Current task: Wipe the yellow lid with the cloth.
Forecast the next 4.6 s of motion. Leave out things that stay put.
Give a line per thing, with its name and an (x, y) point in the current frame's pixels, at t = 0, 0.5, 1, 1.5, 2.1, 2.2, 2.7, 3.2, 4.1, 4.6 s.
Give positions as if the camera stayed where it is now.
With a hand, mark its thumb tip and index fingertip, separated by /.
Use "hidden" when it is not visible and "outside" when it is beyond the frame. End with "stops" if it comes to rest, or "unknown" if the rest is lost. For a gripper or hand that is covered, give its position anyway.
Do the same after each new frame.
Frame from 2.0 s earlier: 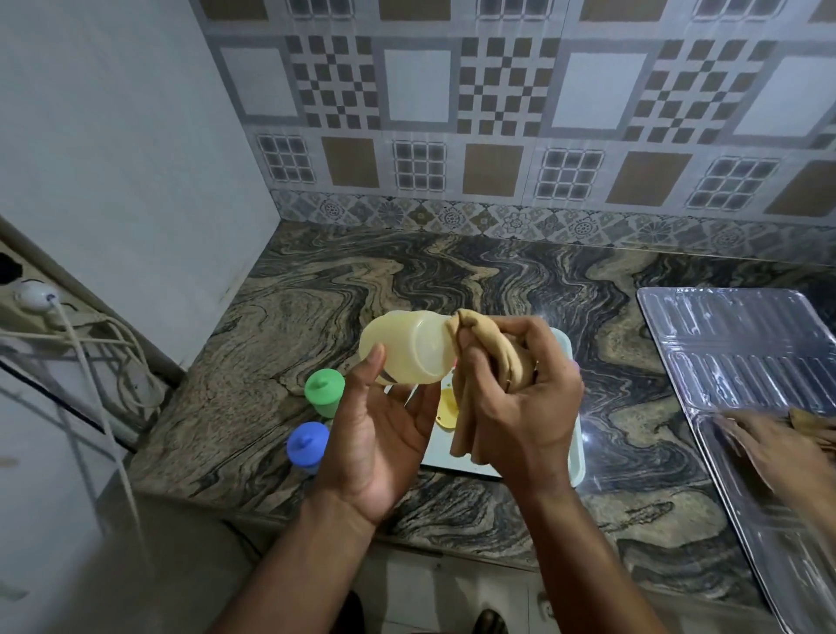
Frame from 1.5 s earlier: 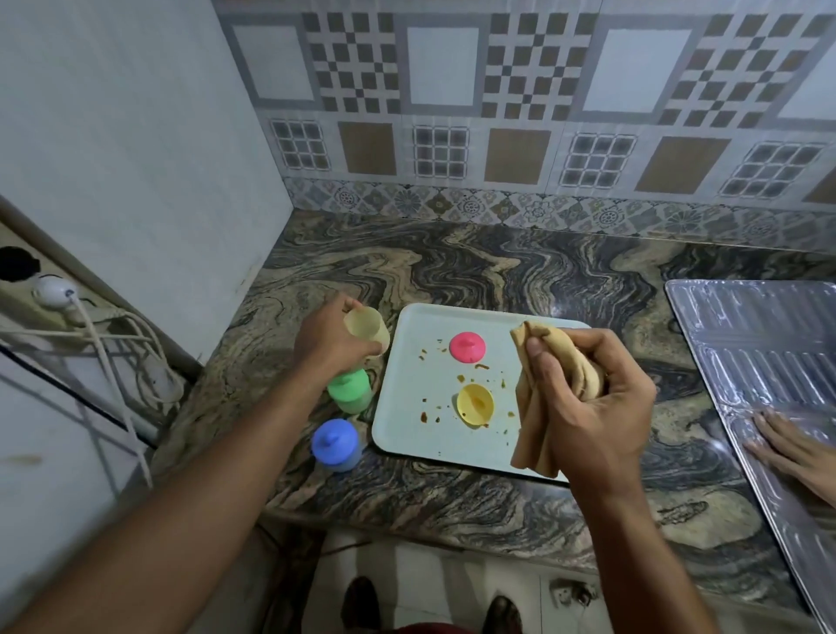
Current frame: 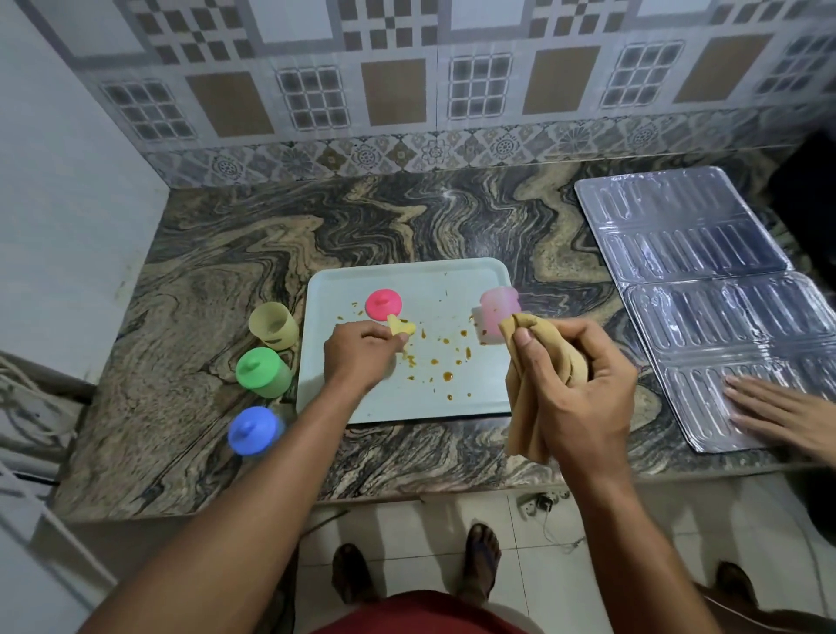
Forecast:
yellow spouted lid: (401, 327) (402, 318) (424, 377) (422, 351) (431, 326) (422, 326) (418, 338) (421, 317) (460, 291) (457, 314)
tan cloth: (539, 373) (455, 365) (462, 338) (471, 332) (480, 358) (475, 360) (484, 341) (474, 323) (503, 316) (502, 315)
left hand: (406, 334)/(398, 341) (398, 345)/(399, 342) (419, 390)/(413, 396) (417, 368)/(414, 370) (453, 357)/(442, 364) (445, 354)/(434, 361) (418, 364)/(409, 366) (453, 348)/(425, 326) (461, 304)/(466, 277) (455, 315)/(475, 297)
right hand: (523, 336)/(533, 337) (453, 329)/(464, 324) (435, 317)/(447, 313) (458, 298)/(461, 286) (477, 321)/(476, 333) (467, 325)/(467, 334) (469, 309)/(483, 296) (471, 271)/(473, 277) (504, 286)/(502, 285) (477, 296)/(476, 292)

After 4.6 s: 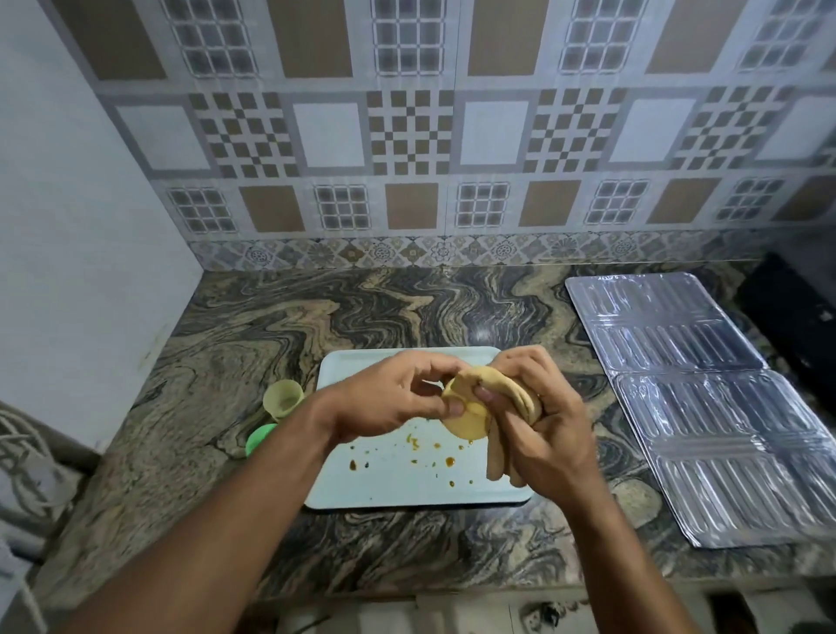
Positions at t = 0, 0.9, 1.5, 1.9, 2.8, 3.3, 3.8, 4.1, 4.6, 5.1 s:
yellow spouted lid: (466, 407) (470, 400) (458, 343) (484, 375) (464, 372) (442, 368) (433, 377) (433, 376) (429, 378) (408, 371)
tan cloth: (504, 408) (512, 386) (504, 385) (524, 358) (528, 395) (486, 408) (468, 401) (483, 389) (488, 457) (483, 422)
left hand: (462, 405)/(480, 388) (465, 401)/(475, 377) (461, 360)/(452, 349) (482, 400)/(478, 384) (453, 383)/(448, 365) (433, 372)/(442, 359) (425, 378)/(445, 368) (415, 370)/(423, 377) (412, 374)/(437, 369) (406, 388)/(428, 367)
right hand: (482, 389)/(482, 386) (491, 364)/(501, 359) (489, 363)/(501, 364) (519, 314)/(527, 323) (512, 362)/(521, 355) (464, 385)/(485, 372) (437, 381)/(455, 378) (458, 372)/(471, 366) (432, 424)/(438, 417) (444, 395)/(456, 384)

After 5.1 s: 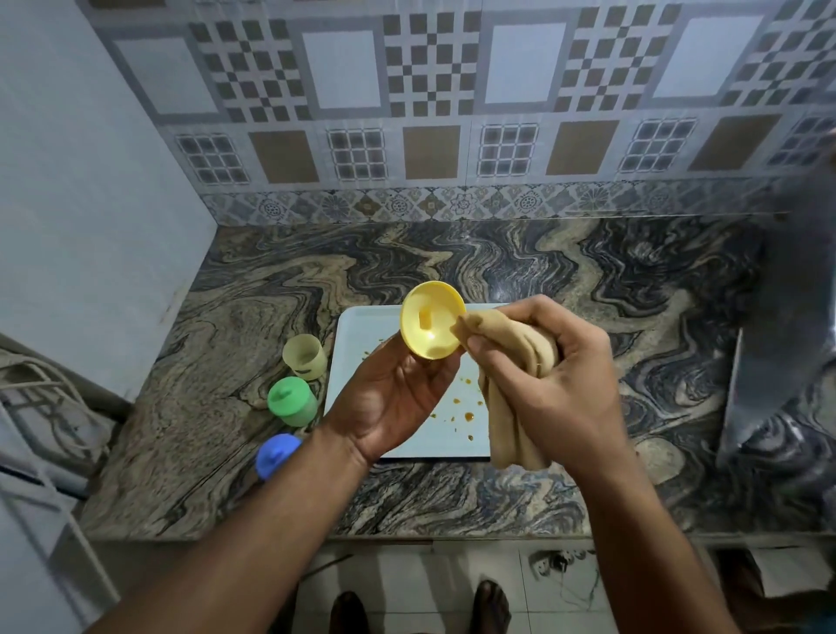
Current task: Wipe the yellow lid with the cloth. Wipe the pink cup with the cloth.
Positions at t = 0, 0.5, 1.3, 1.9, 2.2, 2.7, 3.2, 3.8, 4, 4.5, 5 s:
yellow spouted lid: (432, 319) (454, 319) (443, 333) (301, 347) (304, 351) (307, 348) (309, 347) (308, 346) (309, 347) (302, 346) (302, 346)
tan cloth: (512, 373) (484, 376) (483, 380) (461, 415) (455, 421) (449, 418) (448, 416) (451, 416) (455, 416) (398, 462) (508, 442)
left hand: (432, 336)/(453, 317) (433, 316)/(433, 324) (422, 333)/(418, 333) (300, 342)/(284, 340) (305, 347)/(289, 344) (309, 344)/(294, 342) (309, 342)/(293, 341) (308, 341)/(292, 339) (310, 337)/(293, 338) (393, 226)/(403, 228) (447, 281)/(453, 281)
right hand: (470, 345)/(483, 333) (460, 344)/(460, 334) (452, 347)/(459, 341) (431, 386)/(439, 383) (423, 392)/(431, 389) (419, 392)/(423, 384) (418, 391)/(422, 384) (423, 389)/(429, 382) (427, 388)/(433, 383) (385, 419)/(378, 419) (521, 402)/(514, 392)

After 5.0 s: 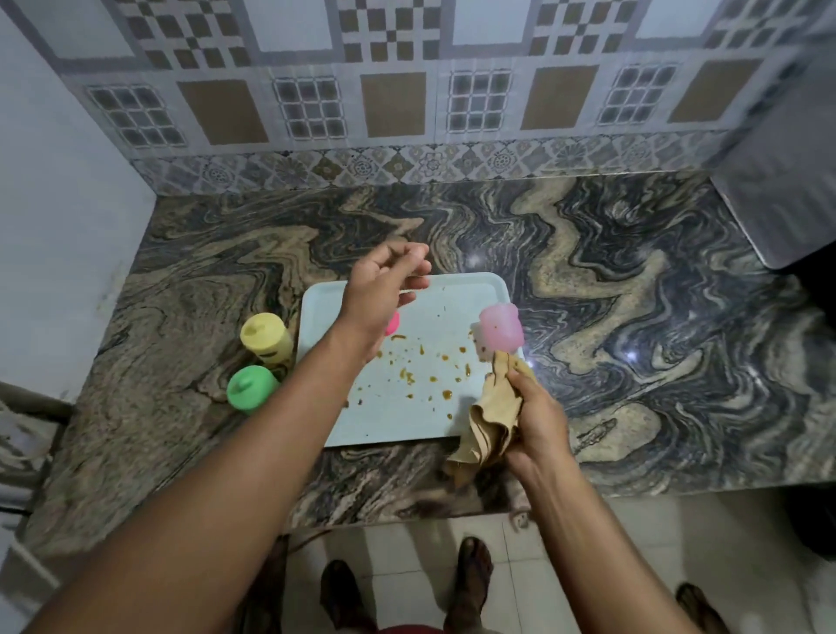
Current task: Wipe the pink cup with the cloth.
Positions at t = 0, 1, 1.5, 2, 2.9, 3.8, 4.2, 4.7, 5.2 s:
tan cloth: (489, 421) (525, 431) (540, 437) (545, 360) (458, 362) (471, 301) (504, 364) (498, 388) (476, 392)
pink plastic cup: (500, 328) (500, 328) (502, 321) (494, 311) hidden (457, 416) (437, 395) (415, 370) (392, 366)
left hand: (417, 254)/(425, 254) (472, 299)/(478, 290) (510, 341)/(494, 300) (503, 342)/(492, 293) (450, 356)/(451, 319) (416, 421)/(462, 395) (437, 427)/(452, 361) (408, 408)/(401, 337) (386, 396)/(367, 340)
right hand: (501, 379)/(493, 369) (538, 391)/(536, 384) (553, 394)/(548, 389) (546, 330)/(556, 335) (442, 352)/(444, 329) (461, 297)/(471, 289) (489, 331)/(495, 325) (485, 353)/(491, 345) (451, 365)/(491, 343)

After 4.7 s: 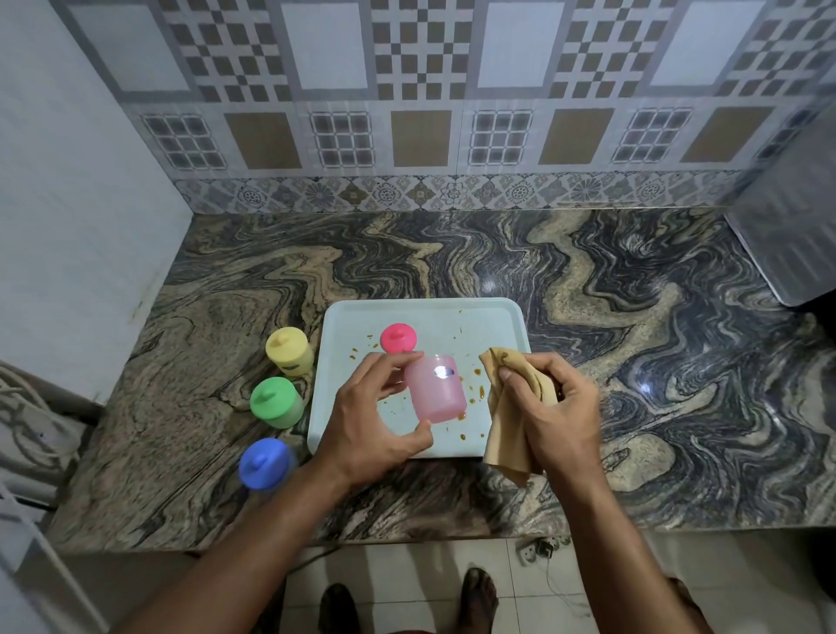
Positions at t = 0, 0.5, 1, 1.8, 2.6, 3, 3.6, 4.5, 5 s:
tan cloth: (513, 409) (492, 413) (476, 416) (486, 419) (482, 411) (482, 408) (482, 413) (492, 412) (486, 395)
pink plastic cup: (435, 387) (414, 383) (403, 390) (399, 395) (398, 396) (397, 395) (404, 395) (395, 400) (453, 473)
left hand: (426, 425)/(422, 356) (406, 411)/(389, 357) (392, 412)/(378, 368) (384, 415)/(373, 374) (382, 414)/(372, 372) (380, 412)/(376, 371) (385, 412)/(384, 369) (375, 416)/(377, 374) (441, 453)/(461, 423)
right hand: (502, 374)/(508, 367) (469, 384)/(508, 365) (454, 405)/(474, 366) (468, 396)/(511, 358) (472, 388)/(498, 385) (479, 388)/(502, 387) (489, 382)/(526, 314) (502, 409)/(506, 347) (494, 390)/(508, 391)

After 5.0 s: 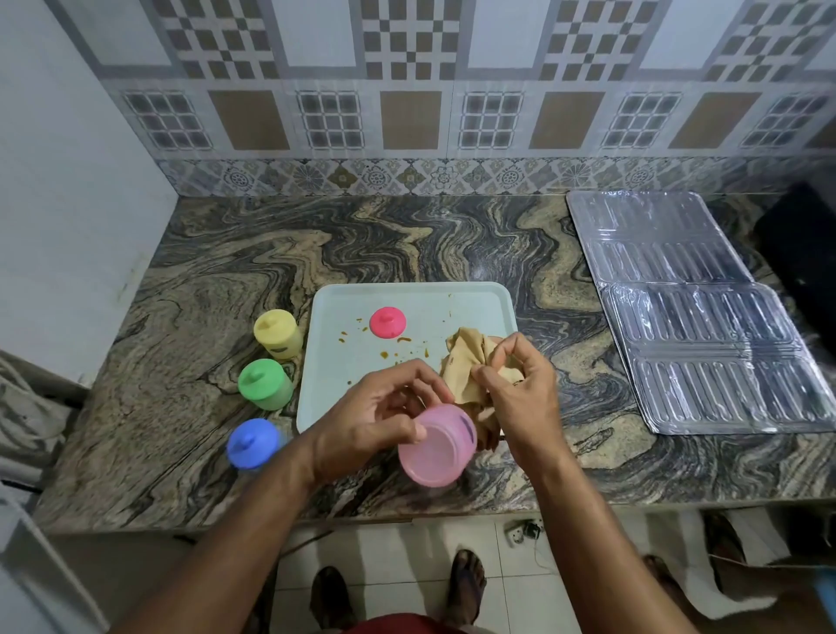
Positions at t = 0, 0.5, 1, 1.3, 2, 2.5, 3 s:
tan cloth: (473, 374) (469, 367) (462, 367) (469, 389) (502, 367) (458, 369) (457, 371)
pink plastic cup: (438, 444) (454, 439) (438, 429) (439, 440) (415, 360) (409, 357) (413, 364)
left hand: (426, 426)/(447, 399) (450, 429)/(470, 387) (429, 411)/(447, 383) (436, 425)/(456, 391) (402, 394)/(409, 320) (421, 373)/(395, 338) (411, 368)/(385, 359)
right hand: (481, 369)/(494, 369) (470, 370)/(477, 363) (455, 373)/(464, 316) (470, 346)/(470, 341) (514, 352)/(497, 316) (441, 361)/(446, 337) (450, 339)/(446, 337)

